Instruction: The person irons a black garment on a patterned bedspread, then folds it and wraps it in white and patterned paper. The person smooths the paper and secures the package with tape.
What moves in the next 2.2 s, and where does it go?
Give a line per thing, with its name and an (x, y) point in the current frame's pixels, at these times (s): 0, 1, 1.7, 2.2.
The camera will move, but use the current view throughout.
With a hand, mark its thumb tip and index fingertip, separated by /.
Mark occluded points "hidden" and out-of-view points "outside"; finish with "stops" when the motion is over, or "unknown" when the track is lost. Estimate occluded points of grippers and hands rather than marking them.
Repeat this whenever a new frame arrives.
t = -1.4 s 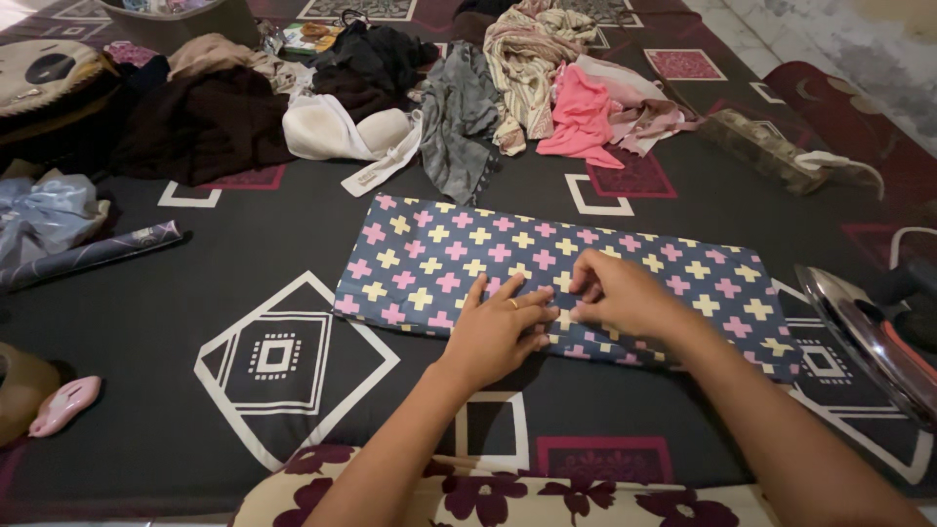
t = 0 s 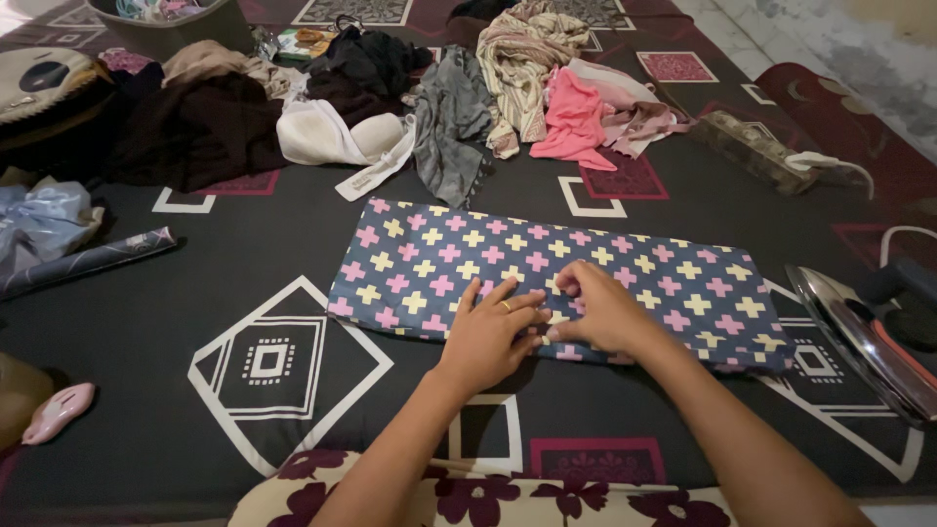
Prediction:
left hand: (534, 339)/(543, 318) (556, 340)/(536, 268) (546, 336)/(541, 279) (546, 337)/(534, 283)

